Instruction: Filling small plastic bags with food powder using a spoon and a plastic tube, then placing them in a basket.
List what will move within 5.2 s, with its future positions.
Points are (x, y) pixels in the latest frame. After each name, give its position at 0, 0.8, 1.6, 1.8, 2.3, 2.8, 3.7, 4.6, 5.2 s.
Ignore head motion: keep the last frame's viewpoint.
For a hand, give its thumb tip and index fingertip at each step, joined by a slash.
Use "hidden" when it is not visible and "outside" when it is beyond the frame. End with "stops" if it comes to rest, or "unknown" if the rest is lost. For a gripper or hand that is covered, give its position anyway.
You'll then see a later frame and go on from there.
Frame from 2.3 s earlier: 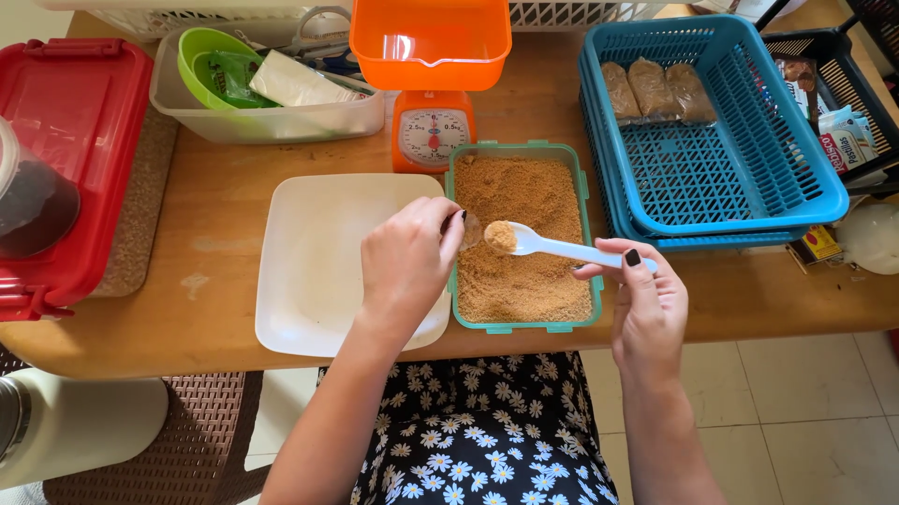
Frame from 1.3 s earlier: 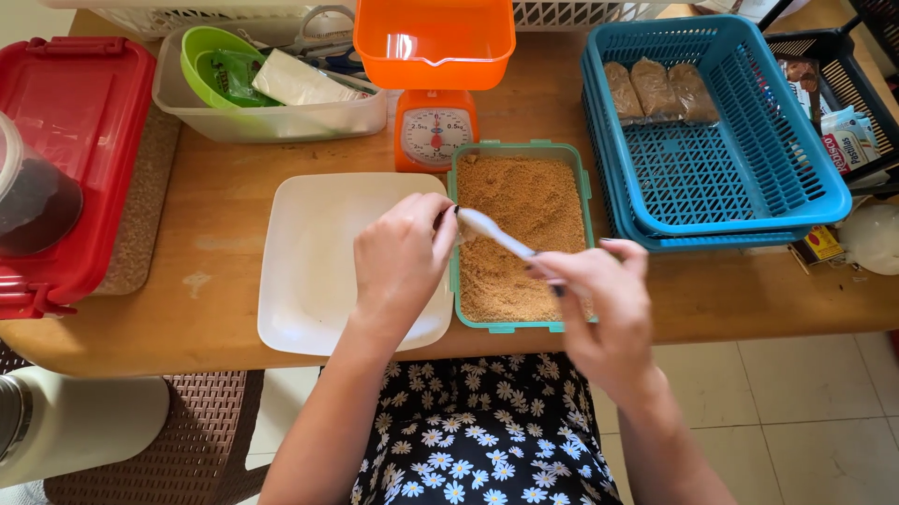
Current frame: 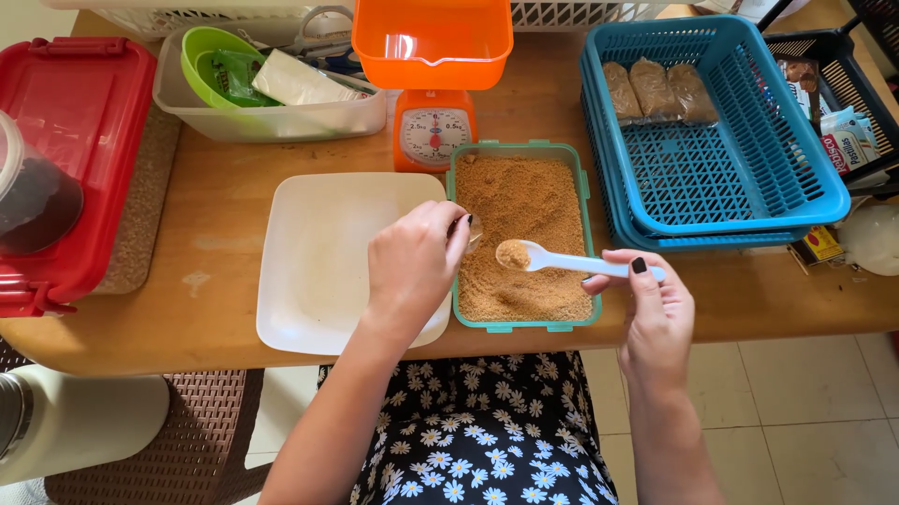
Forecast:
white plastic spoon: (576, 262) (482, 253) (535, 263) (553, 274) (568, 261) (541, 246) (544, 222) (569, 238) (559, 243)
small clear plastic bag of brown powder: (472, 233) (468, 230) (470, 232) (469, 232) (472, 234) (472, 241) (434, 210) (403, 32) outside
left hand: (461, 221)/(460, 225) (458, 217)/(458, 219) (454, 215)/(454, 216) (455, 215)/(456, 216) (460, 220)/(460, 222) (464, 221)/(463, 225) (424, 165)/(425, 172) outside outside
right hand: (641, 261)/(613, 251) (509, 273)/(488, 258) (574, 275)/(550, 262) (594, 270)/(565, 268) (629, 257)/(600, 253) (591, 243)/(563, 234) (603, 269)/(578, 244) (602, 261)/(587, 238) (591, 266)/(575, 242)

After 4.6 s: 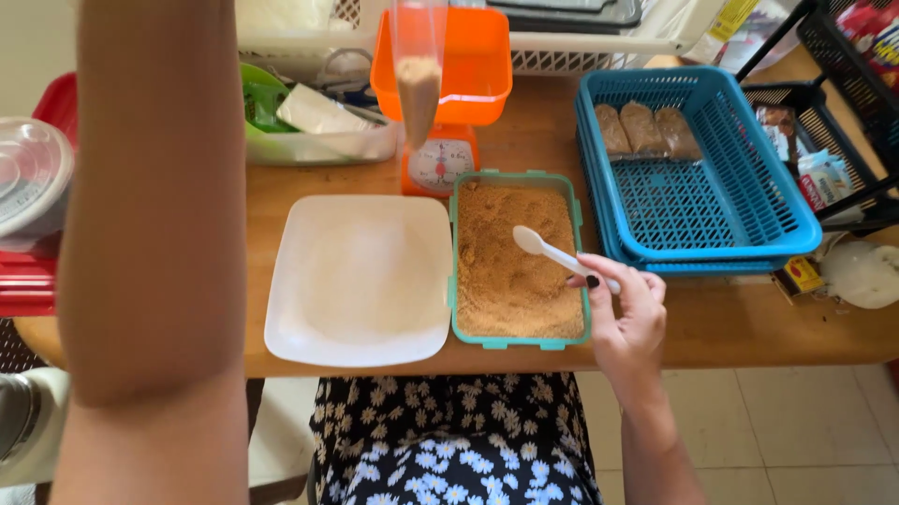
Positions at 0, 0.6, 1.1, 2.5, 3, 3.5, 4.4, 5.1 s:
white plastic spoon: (562, 258) (554, 263) (551, 265) (669, 172) (665, 136) (679, 147) (642, 187) (536, 262)
small clear plastic bag of brown powder: (417, 73) outside (471, 49) (532, 65) (466, 55) (495, 78) (518, 73) (515, 117)
left hand: (387, 23)/(394, 45) outside outside (564, 20)/(533, 1) outside outside (539, 0)/(526, 14) (492, 113)/(524, 92)
right hand: (593, 279)/(578, 258) (583, 285)/(569, 263) (579, 285)/(566, 263) (733, 206)/(720, 189) (733, 160)/(716, 128) (747, 164)/(729, 143) (693, 201)/(676, 176) (561, 311)/(543, 287)

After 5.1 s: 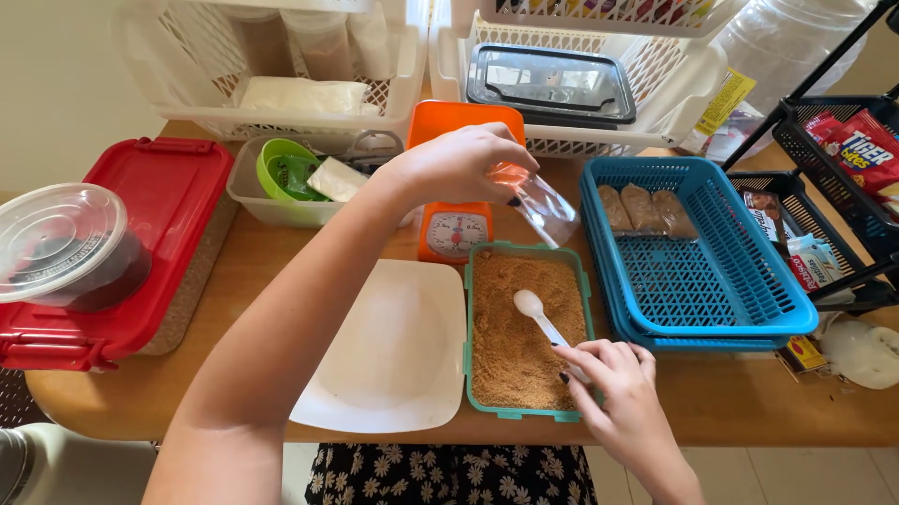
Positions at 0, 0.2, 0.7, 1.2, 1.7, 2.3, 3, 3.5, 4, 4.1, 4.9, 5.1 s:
small clear plastic bag of brown powder: (531, 196) (528, 197) (522, 193) (526, 200) (496, 142) (482, 155) (518, 306) (506, 331) (494, 349) (494, 351) (513, 380) (503, 373)
left hand: (510, 193)/(538, 176) (503, 201)/(535, 167) (503, 201)/(529, 150) (526, 204)/(534, 154) (520, 117)/(511, 124) (500, 9)/(521, 29) (485, 304)/(499, 267) (534, 362)/(537, 362) (502, 317)/(532, 321) (494, 312)/(528, 315) (528, 354)/(565, 343) (506, 325)/(551, 328)
right hand: (573, 379)/(554, 354) (572, 385)/(562, 360) (573, 374)/(562, 347) (577, 372)/(566, 346) (577, 370)/(567, 345) (551, 332)/(546, 291) (490, 327)/(475, 324) (504, 325)/(478, 311) (499, 383)/(492, 373) (502, 384)/(496, 376) (483, 418)/(485, 409) (470, 416)/(470, 405)

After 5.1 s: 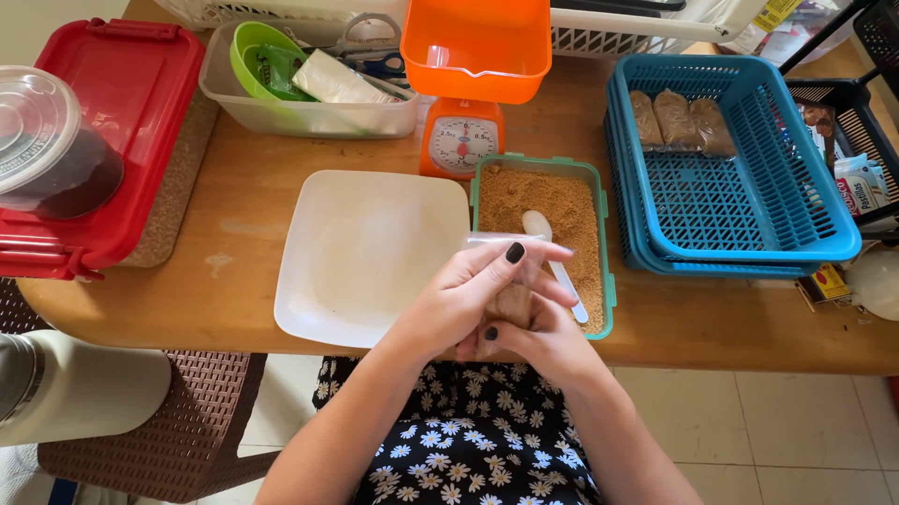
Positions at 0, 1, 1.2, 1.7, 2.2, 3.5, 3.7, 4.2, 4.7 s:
small clear plastic bag of brown powder: (508, 297) (500, 277) (492, 285) (496, 289) (486, 283) (498, 286) (496, 282) (503, 247) (487, 232)
left hand: (516, 245)/(567, 250) (508, 229)/(526, 260) (491, 218)/(521, 236) (505, 242)/(541, 251) (496, 229)/(525, 246) (509, 231)/(542, 243) (503, 231)/(535, 247) (507, 206)/(536, 218) (494, 179)/(513, 206)
right hand: (472, 339)/(472, 328) (483, 305)/(491, 348) (491, 306)/(474, 322) (471, 315)/(452, 308) (465, 333)/(452, 323) (471, 336)/(468, 327) (469, 322)/(463, 331) (478, 247)/(476, 260) (478, 236)/(476, 247)

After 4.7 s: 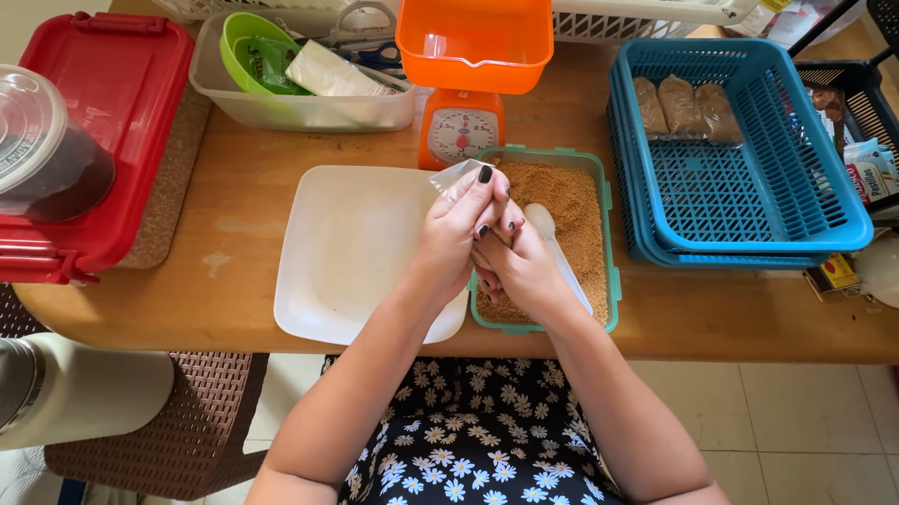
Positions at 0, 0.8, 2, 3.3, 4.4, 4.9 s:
small clear plastic bag of brown powder: (485, 224) (480, 239) (466, 245) (476, 257) stops
left hand: (490, 170)/(511, 198) (479, 178)/(503, 207) (462, 176)/(480, 203) (476, 195)/(497, 219) (484, 197)/(492, 240) (483, 196)/(487, 241)
right hand: (476, 229)/(474, 240) (475, 215)/(477, 274) (452, 287)/(447, 260) (477, 260)/(456, 270) (483, 238)/(482, 298) (480, 241)/(479, 291)

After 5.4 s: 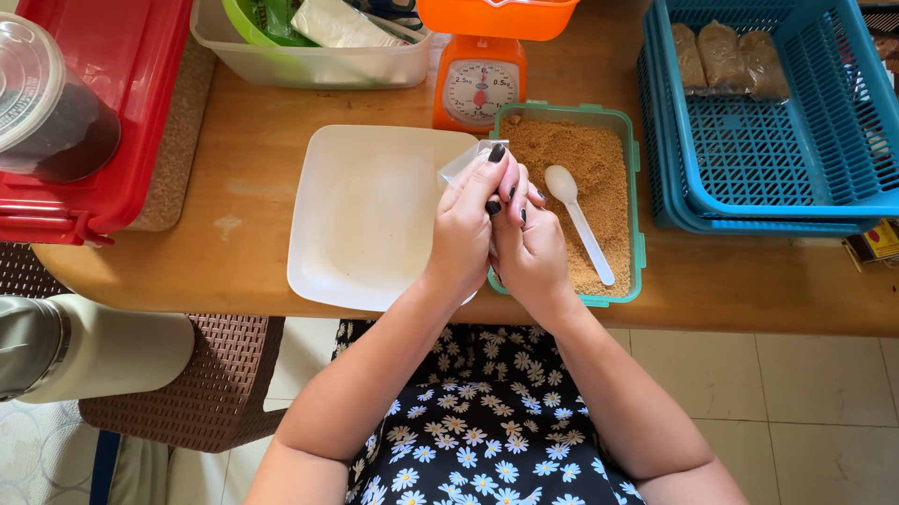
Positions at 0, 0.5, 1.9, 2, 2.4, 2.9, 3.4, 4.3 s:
left hand: (500, 155)/(503, 201) (498, 155)/(502, 203) (496, 147)/(508, 188) (495, 149)/(509, 190) (488, 141)/(507, 180) (478, 145)/(490, 172) (490, 153)/(502, 178) (512, 163)/(538, 203)
right hand: (496, 201)/(492, 255) (495, 202)/(492, 250) (503, 230)/(486, 226) (505, 212)/(477, 214) (505, 246)/(484, 230) (517, 262)/(490, 255) (497, 283)/(487, 271) (528, 195)/(509, 212)

